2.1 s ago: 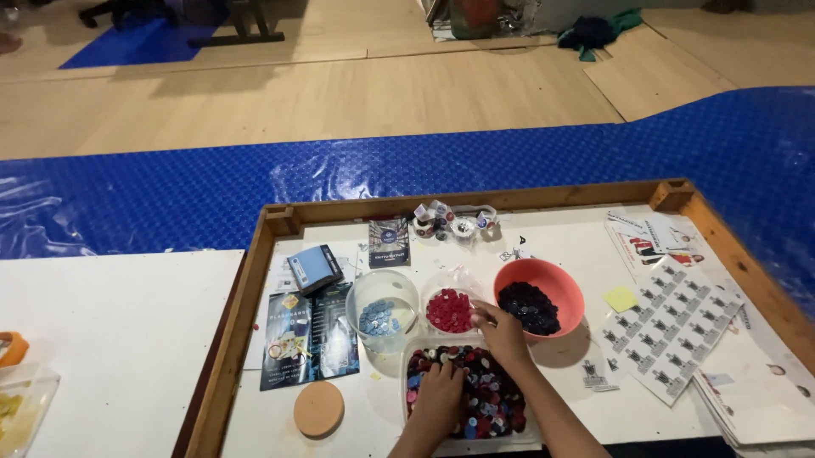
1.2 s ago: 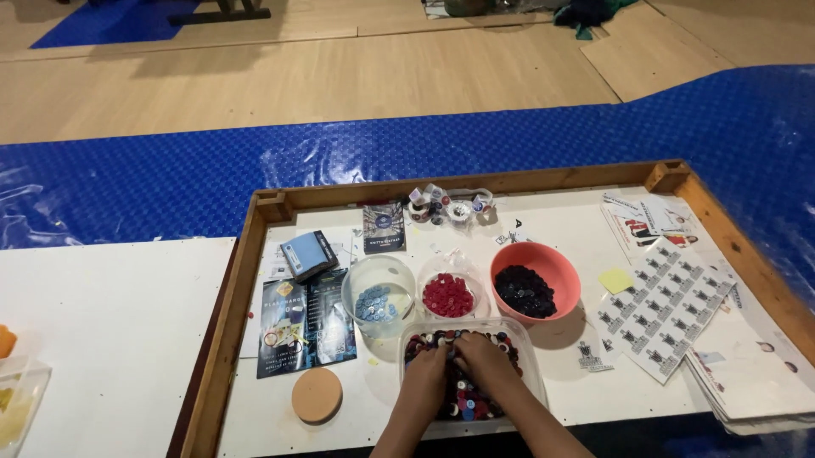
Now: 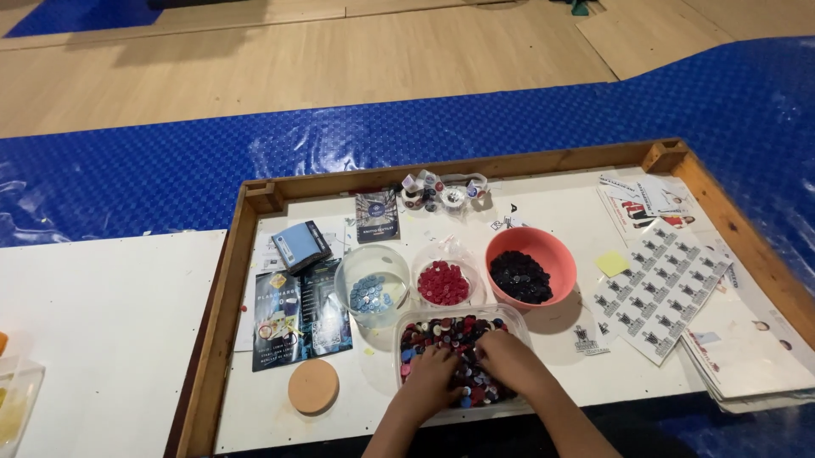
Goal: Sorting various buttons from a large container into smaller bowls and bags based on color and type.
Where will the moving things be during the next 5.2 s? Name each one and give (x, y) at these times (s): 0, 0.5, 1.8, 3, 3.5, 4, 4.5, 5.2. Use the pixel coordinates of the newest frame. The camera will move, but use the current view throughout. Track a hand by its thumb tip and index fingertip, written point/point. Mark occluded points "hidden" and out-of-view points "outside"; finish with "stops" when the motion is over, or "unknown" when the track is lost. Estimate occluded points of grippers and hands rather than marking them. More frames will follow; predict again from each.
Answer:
left hand: (464, 392)/(458, 364) (454, 375)/(453, 362) (452, 372)/(455, 365) (424, 336)/(428, 350) (402, 327)/(413, 328) (473, 401)/(480, 385) (444, 366)/(447, 361) (418, 363)/(422, 358)
right hand: (486, 359)/(485, 364) (472, 365)/(474, 371) (472, 369)/(473, 371) (467, 350)/(469, 349) (476, 366)/(446, 354) (472, 353)/(470, 353) (480, 351)/(474, 353) (476, 354)/(477, 350)

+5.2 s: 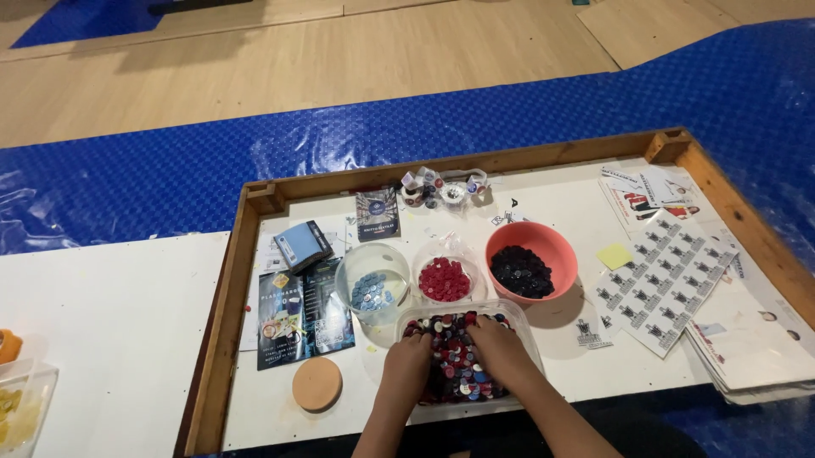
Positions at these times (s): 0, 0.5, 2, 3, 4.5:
left hand: (420, 359)/(424, 354) (408, 351)/(410, 349) (425, 352)/(429, 347) (441, 353)/(446, 351) (445, 363)/(442, 357)
right hand: (478, 349)/(478, 345) (447, 356)/(444, 351) (462, 363)/(457, 357) (458, 351)/(456, 355) (472, 291)/(468, 277)

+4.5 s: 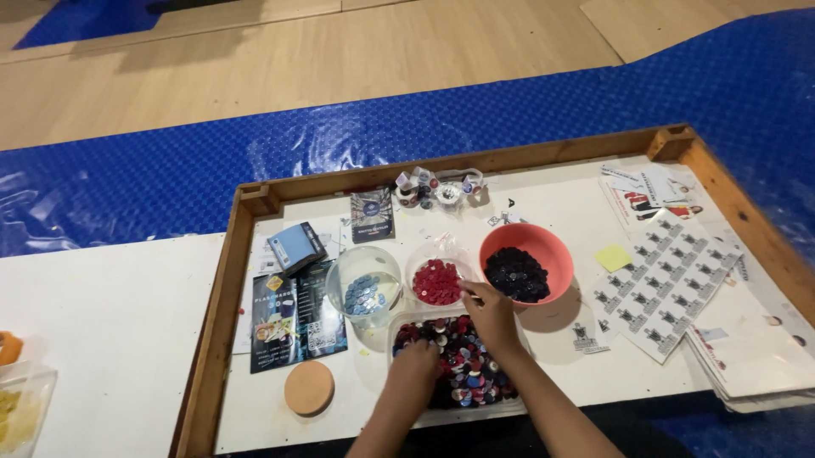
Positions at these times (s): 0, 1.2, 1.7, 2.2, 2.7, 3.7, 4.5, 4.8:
black button: hidden hidden hidden hidden hidden (522, 266) (545, 270) (545, 270)
left hand: (436, 367)/(433, 362) (461, 392)/(430, 351) (472, 400)/(457, 377) (460, 390)/(445, 381) (481, 402)/(452, 358) (457, 383)/(433, 349) (481, 406)/(467, 362) (483, 414)/(465, 375)
right hand: (462, 295)/(459, 280) (464, 351)/(452, 339) (437, 338)/(435, 327) (469, 308)/(464, 301) (429, 331)/(424, 321) (525, 274)/(520, 262) (430, 335)/(419, 329) (433, 349)/(423, 346)

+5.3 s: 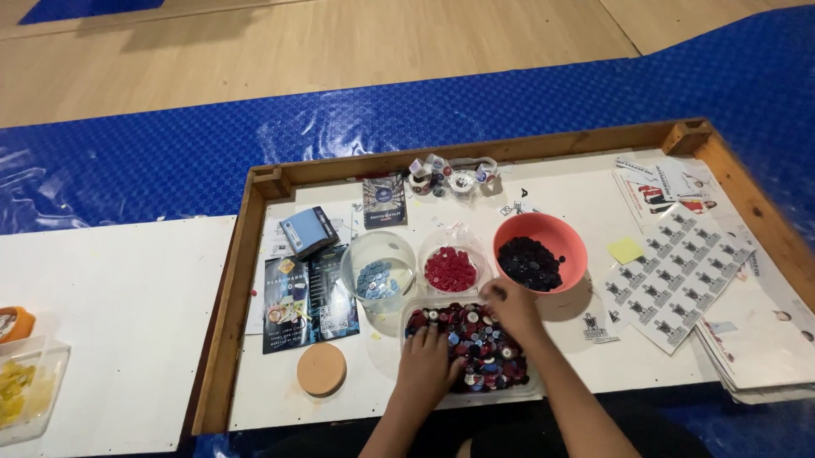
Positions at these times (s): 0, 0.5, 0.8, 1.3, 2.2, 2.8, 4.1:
left hand: (463, 359)/(444, 336) (496, 382)/(483, 342) (498, 391)/(489, 367) (467, 354)/(437, 319) (463, 377)/(480, 363) (423, 359)/(430, 356) (406, 359)/(420, 337)
right hand: (482, 293)/(480, 297) (463, 304)/(448, 292) (451, 339)/(439, 336) (461, 317)/(447, 314) (463, 333)/(459, 327) (470, 344)/(467, 339) (428, 368)/(430, 369)

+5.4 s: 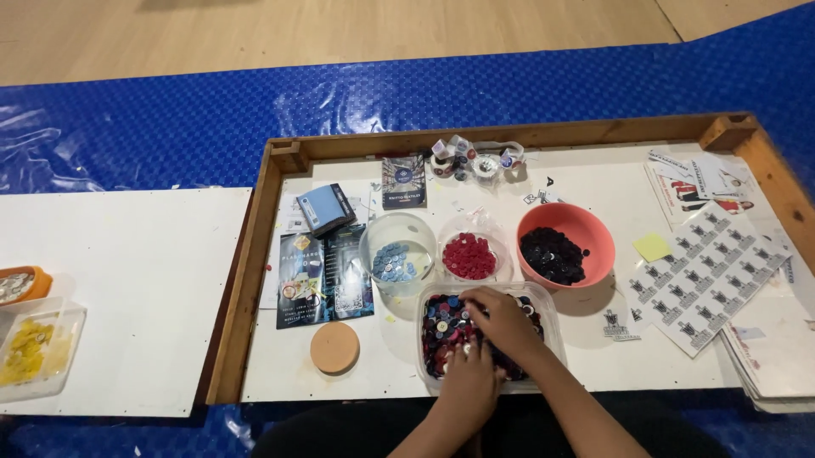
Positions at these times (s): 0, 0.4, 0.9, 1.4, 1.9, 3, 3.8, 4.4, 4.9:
left hand: (503, 371)/(486, 338) (526, 400)/(513, 360) (522, 409)/(504, 368) (490, 378)/(452, 324) (528, 410)/(498, 356) (405, 348)/(424, 338) (409, 347)/(424, 337) stops
right hand: (469, 306)/(459, 298) (428, 350)/(422, 348) (442, 341)/(442, 341) (492, 272)/(484, 246) (446, 331)/(430, 330) (467, 349)/(460, 350) (447, 344)/(447, 344) (491, 285)/(484, 277) (437, 367)/(439, 366)

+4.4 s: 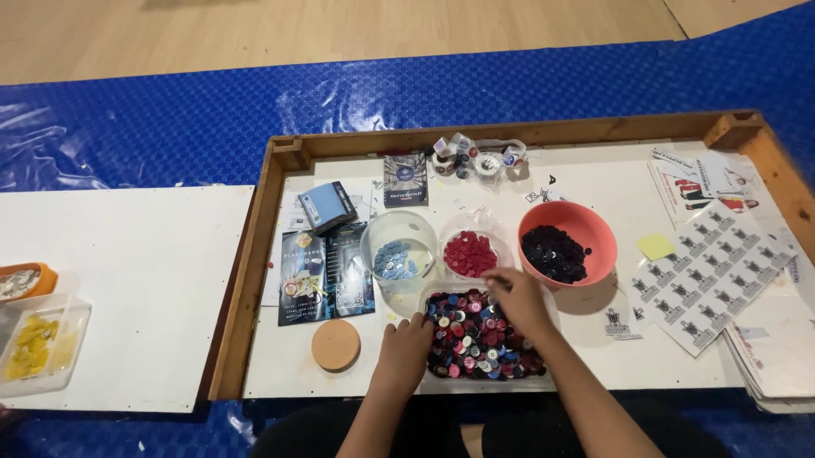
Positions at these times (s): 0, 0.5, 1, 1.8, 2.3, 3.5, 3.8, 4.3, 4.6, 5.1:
red button: hidden hidden hidden (480, 305) (493, 268) hidden hidden hidden hidden hidden
left hand: (413, 348)/(427, 338) (412, 343)/(426, 333) (407, 346)/(426, 334) (413, 346)/(428, 336) (464, 358)/(460, 336) (473, 337)/(451, 305) (479, 347)/(471, 312) (482, 353)/(492, 348) (451, 324)/(446, 323) (457, 335)/(458, 327)
right hand: (491, 284)/(484, 276) (437, 365)/(439, 364) (468, 335)/(464, 336) (483, 311)/(477, 307) (498, 285)/(492, 262) (488, 324)/(485, 323) (506, 313)/(516, 324) (487, 312)/(478, 311) (465, 342)/(465, 331) (484, 316)/(488, 316)

